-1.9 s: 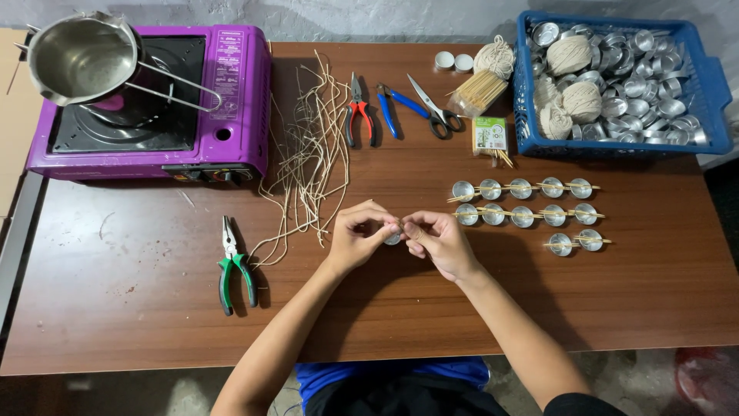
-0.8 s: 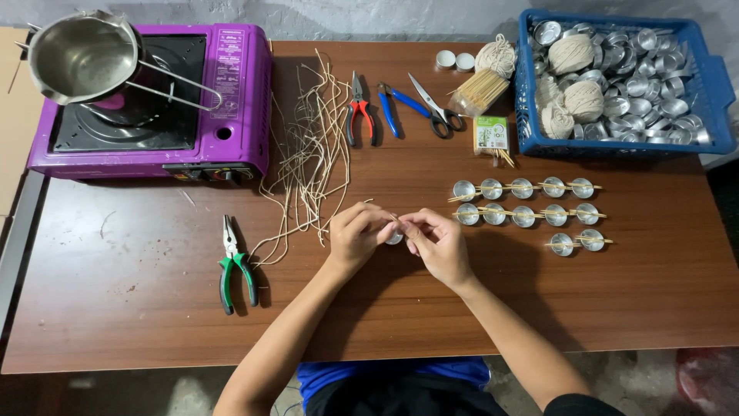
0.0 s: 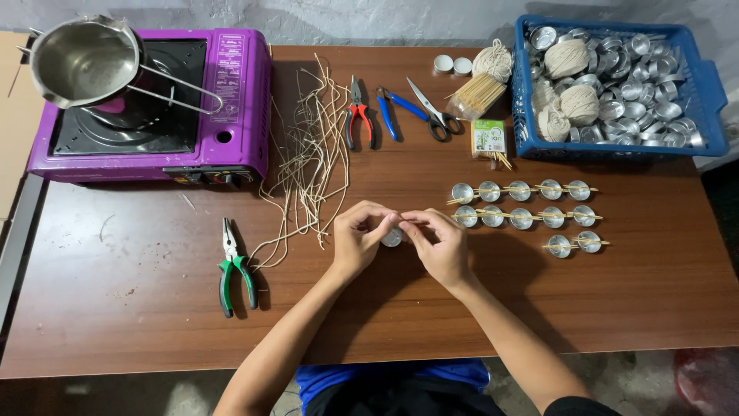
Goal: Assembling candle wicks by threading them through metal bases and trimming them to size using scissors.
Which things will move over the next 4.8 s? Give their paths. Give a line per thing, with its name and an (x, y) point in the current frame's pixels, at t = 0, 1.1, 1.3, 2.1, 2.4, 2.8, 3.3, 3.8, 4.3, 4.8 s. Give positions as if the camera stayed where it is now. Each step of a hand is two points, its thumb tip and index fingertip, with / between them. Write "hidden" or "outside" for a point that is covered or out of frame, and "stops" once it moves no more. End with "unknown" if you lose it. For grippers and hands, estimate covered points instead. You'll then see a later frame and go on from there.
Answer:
red-handled pliers: (359, 111) (359, 111) (359, 111) (364, 112) (398, 146) (414, 225) (405, 227) stops
wooden stick wick holder: (398, 218) (346, 188) (343, 179) (353, 184) (363, 187) (380, 197) (384, 203) stops
left hand: (395, 214)/(395, 217) (351, 188)/(353, 187) (341, 184)/(340, 173) (350, 187)/(350, 177) (362, 190)/(363, 183) (379, 198)/(382, 199) (385, 204)/(386, 202) stops
right hand: (402, 220)/(401, 215) (385, 176)/(387, 168) (351, 126)/(368, 132) (356, 107)/(368, 122) (414, 137)/(399, 152) (420, 238)/(412, 247) (406, 244)/(424, 258) (414, 240)/(417, 252) (410, 240)/(418, 253) (407, 243)/(418, 253)

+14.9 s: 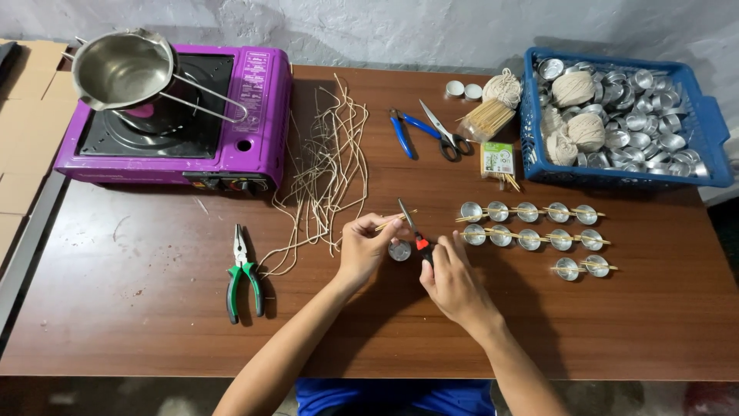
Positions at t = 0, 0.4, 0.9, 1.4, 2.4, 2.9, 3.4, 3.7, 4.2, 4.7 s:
red-handled pliers: (421, 244) (419, 245) (420, 245) (430, 238) (374, 127) (368, 130) stops
wooden stick wick holder: (396, 218) (396, 219) (396, 220) (385, 213) (330, 184) (347, 191) (361, 190) (371, 194) (405, 218) (407, 220)
short piece of wick: hidden hidden hidden hidden (375, 218) (375, 218) (375, 218) (380, 216) (417, 211) (417, 212)
left hand: (407, 221)/(402, 222) (405, 221)/(400, 223) (405, 220)/(400, 224) (390, 211)/(391, 214) (334, 189)/(337, 194) (347, 190)/(347, 198) (363, 195)/(368, 198) (373, 202)/(370, 186) (406, 228)/(404, 217) (405, 231)/(404, 219)
right hand: (422, 263)/(434, 261) (414, 260)/(427, 259) (419, 264)/(434, 261) (427, 251)/(431, 249) (369, 146)/(383, 137) (375, 150)/(380, 142) (377, 223)/(380, 212) (384, 220)/(391, 217) (420, 212)/(416, 204) (419, 213)/(415, 208)

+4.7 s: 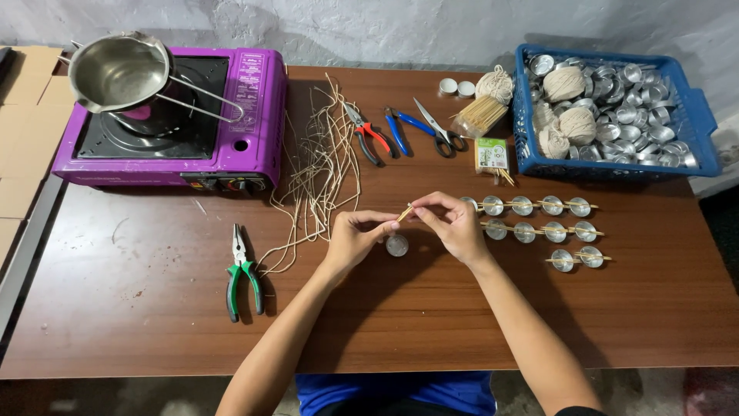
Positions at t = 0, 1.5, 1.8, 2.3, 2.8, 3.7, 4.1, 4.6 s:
short piece of wick: (411, 207) (401, 215) (403, 214) (405, 219) (405, 222) (401, 218) (398, 224) (402, 225)
right hand: (413, 209)/(409, 203) (405, 219)/(399, 222) (407, 214)/(404, 216) (405, 221)/(417, 195) (408, 220)/(404, 220) (403, 222)/(398, 216) (401, 228)/(399, 223) (404, 228)/(400, 227)

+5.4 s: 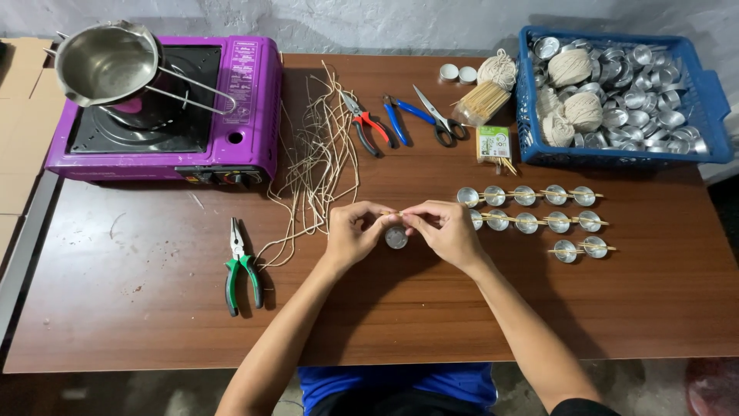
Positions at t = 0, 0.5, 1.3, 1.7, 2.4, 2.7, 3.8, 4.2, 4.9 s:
aluminium tealight cup: (396, 238) (396, 238) (396, 238) (396, 238) (396, 238) (401, 239) (530, 254) (534, 254) (537, 254)
wooden stick wick holder: (398, 217) (396, 223) (397, 235) (400, 236) (402, 234) (401, 236) (530, 252) (535, 252) (537, 251)
short piece of wick: (398, 217) (396, 223) (396, 235) (399, 236) (400, 235) (401, 237) (529, 253) (533, 253) (536, 252)
left hand: (400, 216)/(396, 211) (386, 225)/(388, 229) (379, 238)/(380, 239) (383, 239)/(384, 239) (384, 246)/(382, 236) (382, 255)/(383, 240) (390, 248)/(386, 241) stops
right hand: (404, 216)/(400, 216) (408, 228)/(403, 226) (414, 234)/(406, 235) (412, 233)/(406, 231) (402, 252)/(404, 222) (399, 249)/(404, 228) (522, 265)/(533, 245) (526, 266)/(537, 245) (528, 266)/(539, 246)

